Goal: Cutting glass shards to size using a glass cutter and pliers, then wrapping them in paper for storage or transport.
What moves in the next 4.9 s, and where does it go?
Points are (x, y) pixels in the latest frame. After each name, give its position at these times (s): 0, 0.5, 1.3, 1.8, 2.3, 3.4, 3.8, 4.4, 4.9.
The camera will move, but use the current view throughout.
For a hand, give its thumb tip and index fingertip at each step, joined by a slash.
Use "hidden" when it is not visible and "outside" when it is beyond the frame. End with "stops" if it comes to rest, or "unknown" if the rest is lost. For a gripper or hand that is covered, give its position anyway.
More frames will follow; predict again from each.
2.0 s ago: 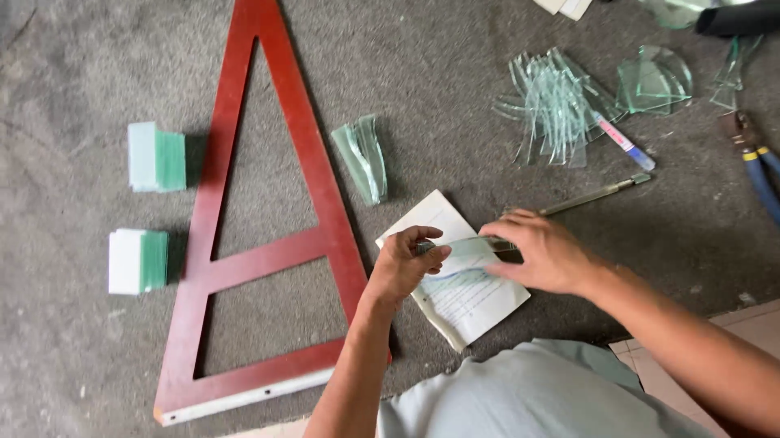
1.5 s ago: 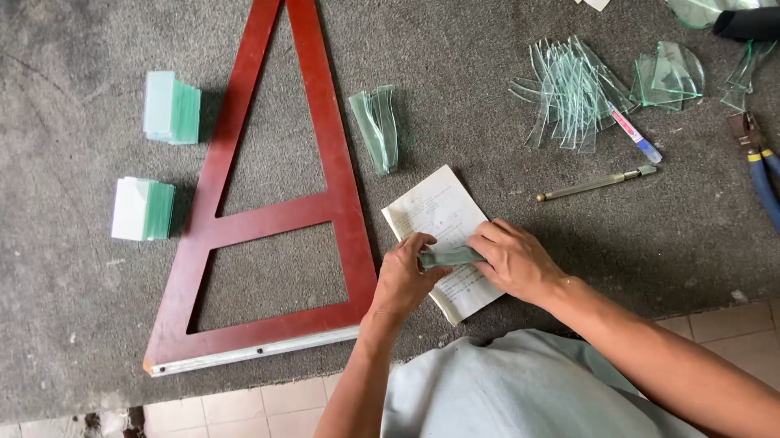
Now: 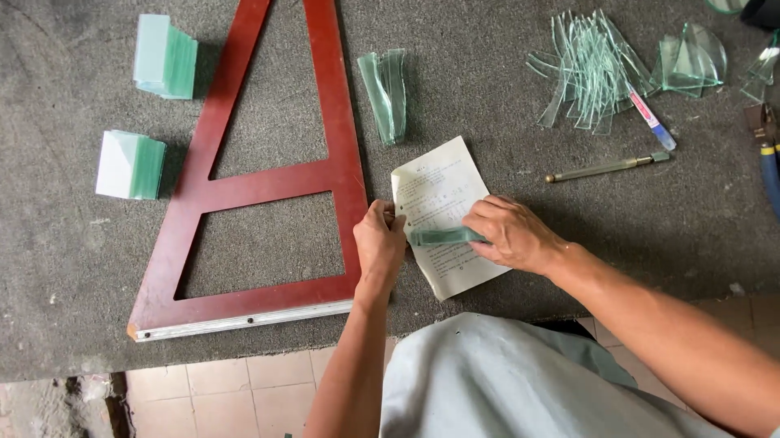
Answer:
stack of curved green glass strips: (451, 236) (477, 235) (459, 221) (449, 220) (453, 228) (457, 230) stops
printed wrapping paper sheet: (447, 217) (460, 218) (460, 218) (448, 213) (459, 225) stops
left hand: (401, 218)/(396, 212) (445, 257)/(456, 221) (421, 215)/(435, 202) (420, 246)/(414, 249) (443, 266)/(416, 263) (421, 225)/(429, 223) (424, 245)/(405, 194) (417, 251)/(410, 213) (421, 285)/(428, 252)
right hand: (473, 242)/(474, 232) (522, 241)/(525, 226) (481, 233)/(485, 219) (461, 232)/(460, 217) (465, 242)/(460, 224) (476, 237)/(477, 220) (523, 236)/(532, 200) (500, 264)/(505, 214) (477, 307)/(483, 284)

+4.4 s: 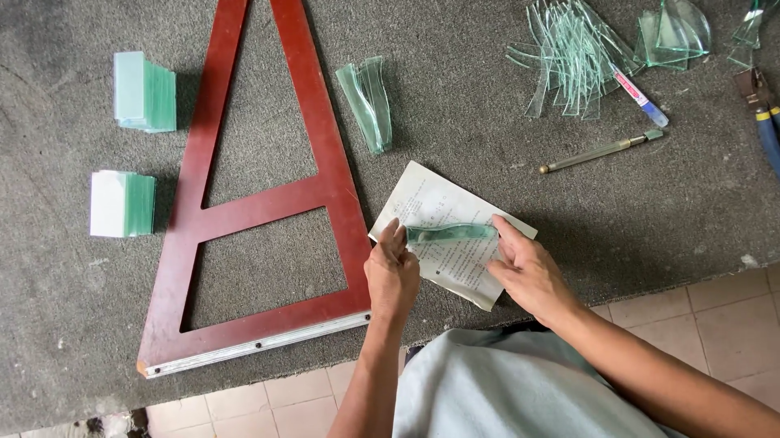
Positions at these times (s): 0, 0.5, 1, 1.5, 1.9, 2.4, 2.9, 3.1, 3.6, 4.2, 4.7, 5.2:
printed wrapping paper sheet: (451, 235) (450, 232) (438, 216) (439, 216) (435, 216) (430, 212) (425, 210) (424, 213) (431, 218) (438, 221) (443, 217) (434, 217)
left hand: (406, 259)/(396, 220) (414, 293)/(416, 260) (419, 265)/(421, 237) (435, 235)/(428, 231) (426, 226)/(425, 232) (424, 224)/(421, 220) (445, 251)/(457, 222) (446, 241)/(457, 229) (446, 235)/(457, 245) stops
right hand: (491, 265)/(492, 213) (473, 310)/(477, 286) (501, 247)/(500, 247) (491, 206)/(492, 208) (486, 198)/(493, 195) (461, 245)/(455, 226) (461, 241)/(458, 222) (465, 244)/(456, 220) (479, 259)/(480, 233) (519, 252)/(533, 223) (512, 248)/(508, 239) (502, 242)/(500, 243)

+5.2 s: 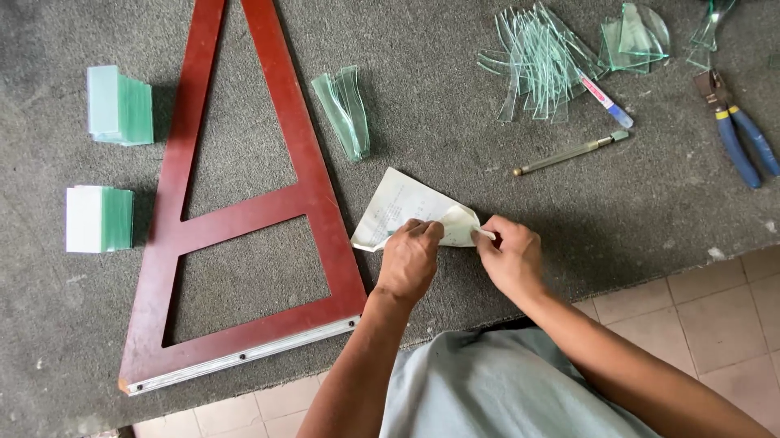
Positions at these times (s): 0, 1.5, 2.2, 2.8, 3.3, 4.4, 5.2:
left hand: (429, 228)/(439, 239) (360, 252)/(358, 252) (413, 257)/(397, 232) (398, 254)/(398, 246) (402, 229)/(394, 226) (401, 214)/(391, 211) (406, 219)/(408, 199)
right hand: (482, 237)/(480, 238) (458, 247)/(454, 242) (455, 246)/(455, 253) (462, 243)/(459, 252) (458, 223)/(464, 230) (454, 210)/(453, 205) (449, 207)/(450, 201)

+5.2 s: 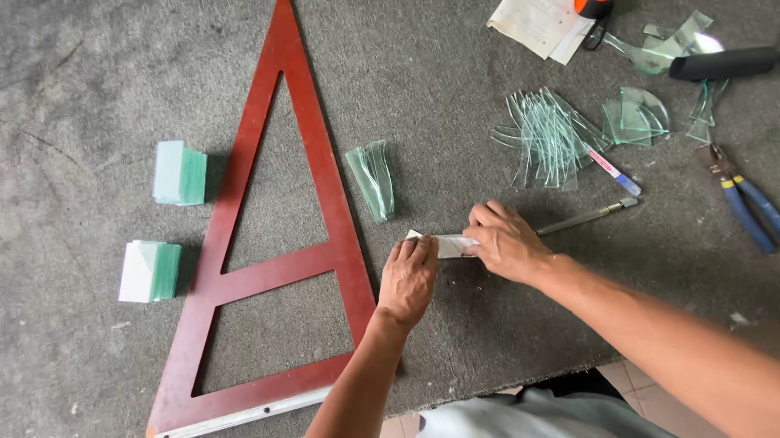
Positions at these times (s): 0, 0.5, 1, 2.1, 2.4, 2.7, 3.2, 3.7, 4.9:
printed wrapping paper sheet: (446, 246) (455, 247) (454, 223) (350, 93) (353, 84) (353, 66) (359, 76) stops
orange tape measure: (594, 6) (594, 6) (594, 6) (594, 6) (594, 6) outside outside outside outside
worn paper workbook: (542, 24) (542, 24) (542, 24) (542, 24) (542, 24) (542, 24) outside outside outside
left hand: (431, 257)/(434, 239) (433, 251)/(438, 230) (452, 230)/(454, 238) (354, 103)/(343, 104) (344, 98)/(337, 97) (359, 81)/(337, 66) (538, 38)/(515, 9) outside outside
right hand: (471, 247)/(472, 242) (463, 257)/(468, 248) (455, 200)/(453, 204) (483, 92)/(480, 80) (552, 39)/(552, 31) outside outside outside outside

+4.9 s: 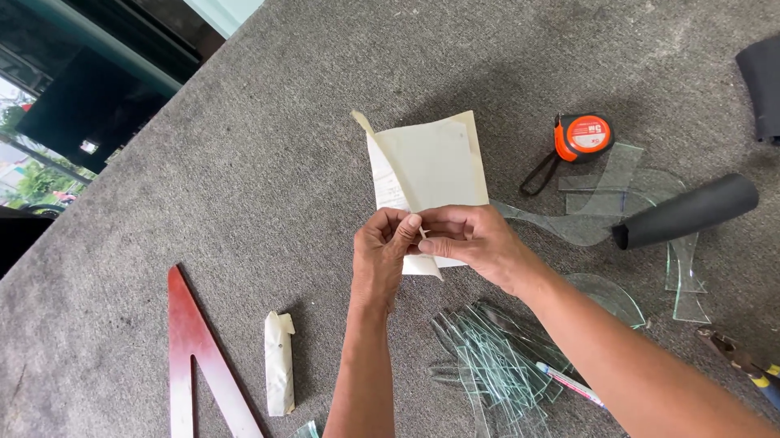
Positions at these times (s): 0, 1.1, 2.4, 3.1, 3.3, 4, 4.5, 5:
worn paper workbook: (429, 183) (431, 183) (428, 225) (428, 232) (504, 392) outside outside outside
printed page with holes along the edge: hidden hidden (358, 269) (339, 279) (354, 429) outside outside outside
left hand: (419, 215)/(417, 224) (425, 218)/(410, 229) (332, 282)/(298, 259) (306, 240)/(303, 246) (288, 404)/(293, 414) outside outside outside
right hand: (420, 247)/(414, 220) (432, 232)/(422, 233) (474, 219)/(459, 189) (351, 187)/(345, 179) (341, 347)/(349, 352) outside outside outside

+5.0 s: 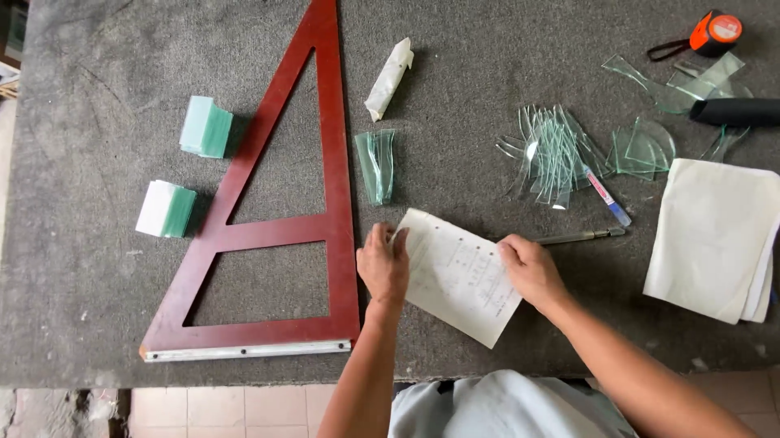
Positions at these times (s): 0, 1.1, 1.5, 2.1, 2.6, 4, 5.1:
printed page with holes along the edge: (458, 275) (435, 263) stops
bunch of wavy green glass strips: (375, 165) (363, 171) (360, 172) (387, 206) (447, 259) (442, 268) (447, 267)
left hand: (408, 229)/(394, 233) (366, 171)/(351, 176) (358, 175)/(342, 180) (402, 223)/(394, 224) (428, 260)/(434, 260) (419, 283)/(421, 257) (420, 272)/(430, 260)
right hand: (500, 248)/(494, 253) (450, 276)/(446, 258) (453, 275)/(458, 246) (474, 249)/(464, 238) (479, 255)/(472, 242) (535, 268)/(531, 242) (462, 280)/(463, 263)

